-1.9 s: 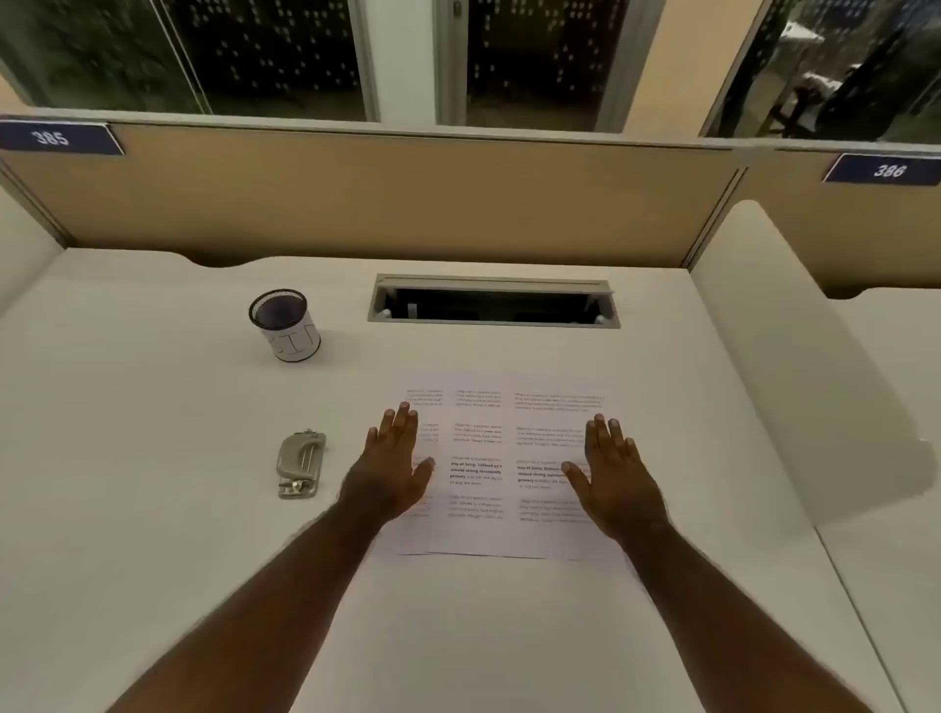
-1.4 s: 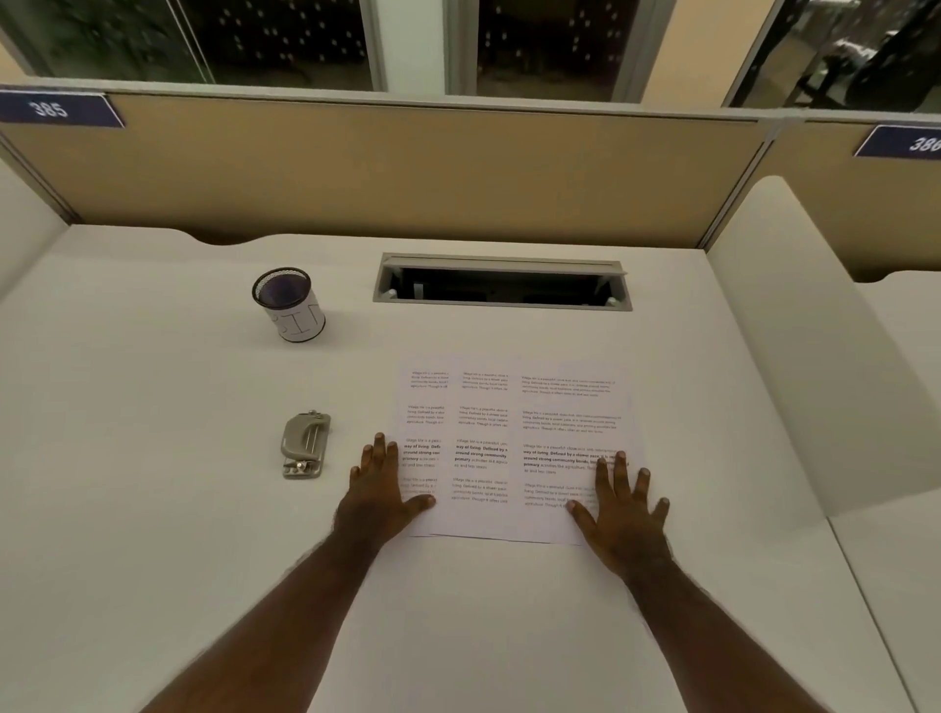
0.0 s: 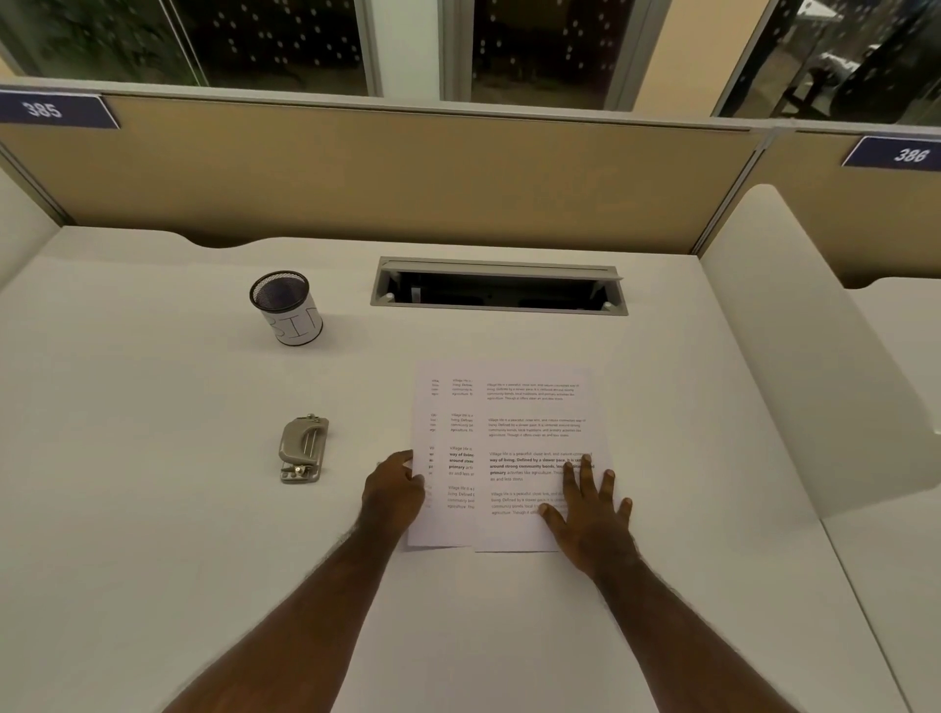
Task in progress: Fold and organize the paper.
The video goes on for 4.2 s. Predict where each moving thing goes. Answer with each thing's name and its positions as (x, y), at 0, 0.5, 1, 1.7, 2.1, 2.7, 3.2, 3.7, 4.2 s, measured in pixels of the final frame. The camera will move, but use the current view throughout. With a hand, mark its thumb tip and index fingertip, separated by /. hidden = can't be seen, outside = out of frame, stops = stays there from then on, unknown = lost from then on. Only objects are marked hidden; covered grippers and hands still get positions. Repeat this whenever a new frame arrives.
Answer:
stack of printed paper sheets: (504, 454) (500, 455) (501, 472) (512, 457) (494, 353) (508, 398) (504, 399) (478, 413) (488, 396)
left hand: (416, 479)/(414, 456) (442, 484)/(431, 463) (443, 493)/(447, 473) (442, 480)/(448, 461) (450, 373)/(446, 345) (471, 389)/(468, 362) (459, 391)/(463, 380) (428, 419)/(428, 401) (399, 388)/(401, 368)
right hand: (545, 504)/(571, 463) (509, 506)/(535, 464) (569, 473)/(572, 482) (562, 464)/(556, 448) (558, 401)/(553, 382) (547, 404)/(550, 380) (547, 410)/(552, 388) (543, 449)/(542, 430) (573, 412)/(569, 397)

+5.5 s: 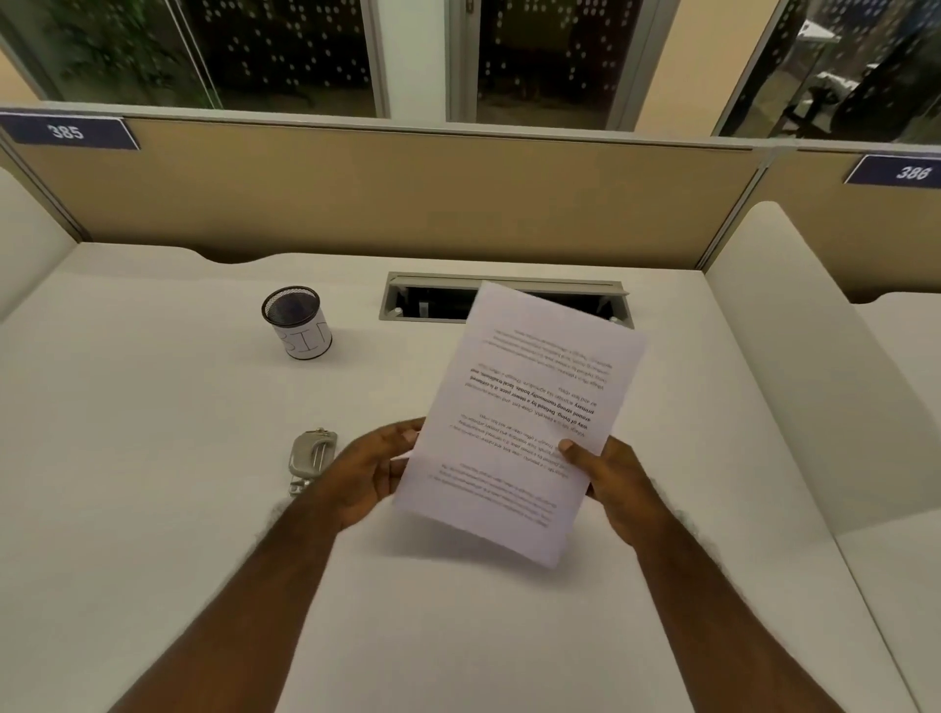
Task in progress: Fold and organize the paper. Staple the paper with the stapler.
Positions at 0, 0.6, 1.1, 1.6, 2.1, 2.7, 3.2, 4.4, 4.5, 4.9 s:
stack of printed paper sheets: (520, 420) (504, 415) (469, 389) (509, 419) (490, 445) (481, 419) (502, 455) (488, 467) stops
silver metal hole punch: (310, 459) (310, 459) (310, 459) (310, 459) (310, 459) (310, 459) (310, 459) (366, 445) (371, 447) (374, 448)
left hand: (416, 436)/(432, 423) (457, 416)/(458, 393) (436, 411)/(434, 391) (383, 399)/(399, 390) (411, 437)/(415, 414) (420, 460)/(415, 436) (394, 498)/(395, 487) (385, 441)/(378, 447) (388, 442)/(382, 446) (394, 442)/(387, 447)
right hand: (562, 445)/(558, 422) (545, 440)/(542, 424) (557, 451)/(562, 452) (582, 450)/(578, 434) (570, 460)/(569, 444) (547, 455)/(548, 454) (538, 465)/(539, 452) (520, 480)/(523, 469) stops

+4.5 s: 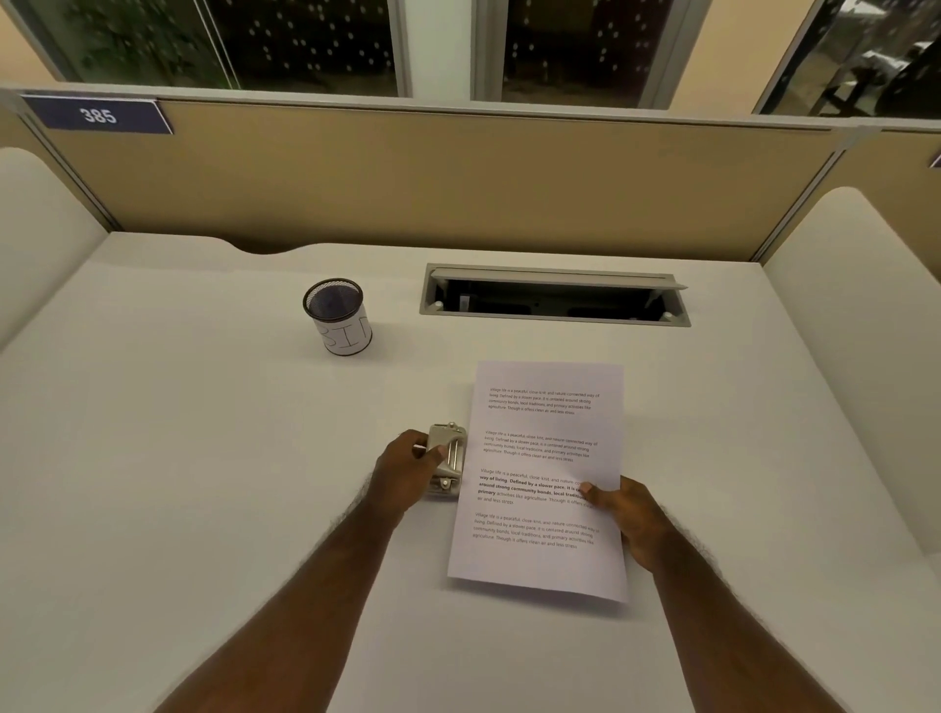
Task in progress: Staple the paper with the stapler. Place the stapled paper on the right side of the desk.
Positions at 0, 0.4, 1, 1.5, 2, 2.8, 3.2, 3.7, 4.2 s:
stack of printed paper sheets: (543, 475) (542, 475) (538, 477) (538, 478) (537, 480) (551, 481) (558, 471) (635, 379) (607, 397)
silver metal hole punch: (447, 459) (448, 459) (465, 461) (463, 460) (464, 459) (344, 458) stops
left hand: (441, 446)/(433, 450) (447, 446)/(438, 451) (470, 447)/(454, 443) (472, 460)/(462, 463) (473, 456)/(464, 458) (338, 448)/(326, 459) (370, 423)/(361, 403) (548, 383)/(560, 366) (529, 412)/(534, 400)
right hand: (580, 488)/(580, 475) (578, 489)/(578, 475) (577, 490)/(576, 478) (577, 492)/(575, 479) (575, 491)/(573, 478) (587, 500)/(585, 482) (594, 493)/(593, 471) (672, 422)/(672, 404) (647, 434)/(646, 420)

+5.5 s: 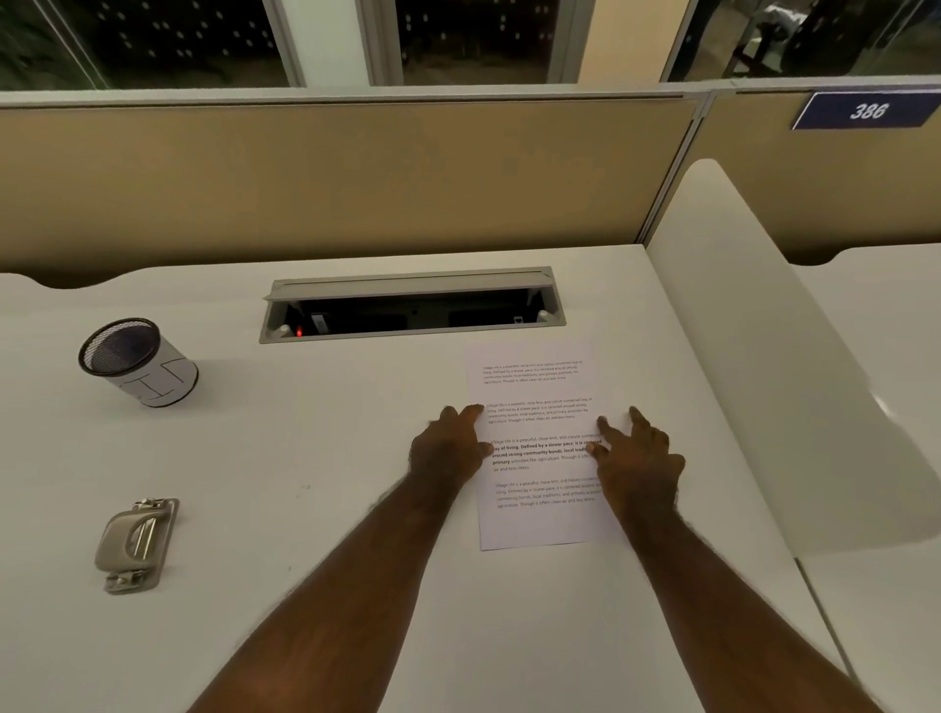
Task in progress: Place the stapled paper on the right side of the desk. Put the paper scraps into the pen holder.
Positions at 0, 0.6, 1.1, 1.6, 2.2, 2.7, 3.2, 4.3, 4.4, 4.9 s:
tiny paper scraps: (290, 567) (290, 567) (290, 567) (293, 567) (310, 558) (310, 559) (313, 551) (167, 376) (125, 346) (117, 328)
left hand: (492, 442)/(476, 404) (350, 440)/(376, 418) (261, 500)/(296, 478) (260, 501)/(301, 478) (296, 492)/(293, 481) (284, 486)/(293, 499) (259, 493)/(267, 506) (66, 350)/(87, 361) (65, 336)/(85, 348) (62, 341)/(83, 341)
right hand: (598, 444)/(606, 420) (507, 458)/(503, 423) (317, 569)/(310, 543) (310, 580)/(297, 564) (316, 552)/(318, 552) (320, 546)/(325, 548) (316, 538)/(323, 544) (160, 371)/(171, 381) (121, 343)/(135, 358) (126, 336)/(120, 343)

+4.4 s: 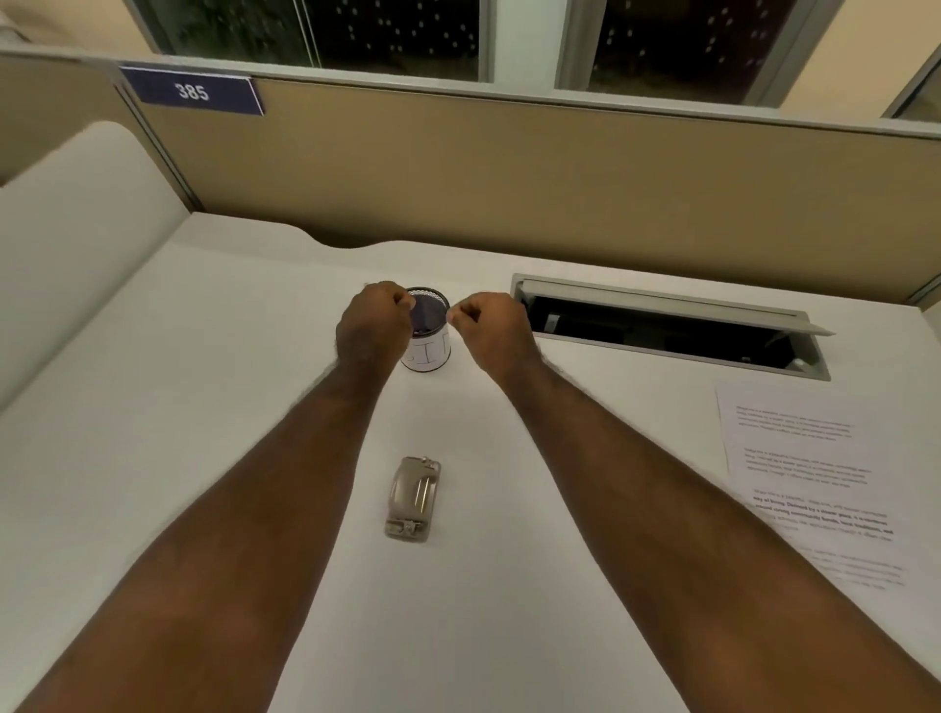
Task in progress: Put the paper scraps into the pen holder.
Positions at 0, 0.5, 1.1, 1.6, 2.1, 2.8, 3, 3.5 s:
tiny paper scraps: (450, 316) (429, 296) hidden hidden hidden hidden hidden hidden
left hand: (400, 296)/(403, 309) (390, 299)/(397, 302) (358, 454)/(351, 419) (363, 470)/(355, 436) stops
right hand: (454, 314)/(456, 328) (440, 305)/(428, 311) (564, 461)/(555, 451) (548, 482)/(551, 485) (562, 485)/(556, 484) (506, 340)/(504, 362) (451, 304)/(458, 320) (445, 300)/(425, 303)

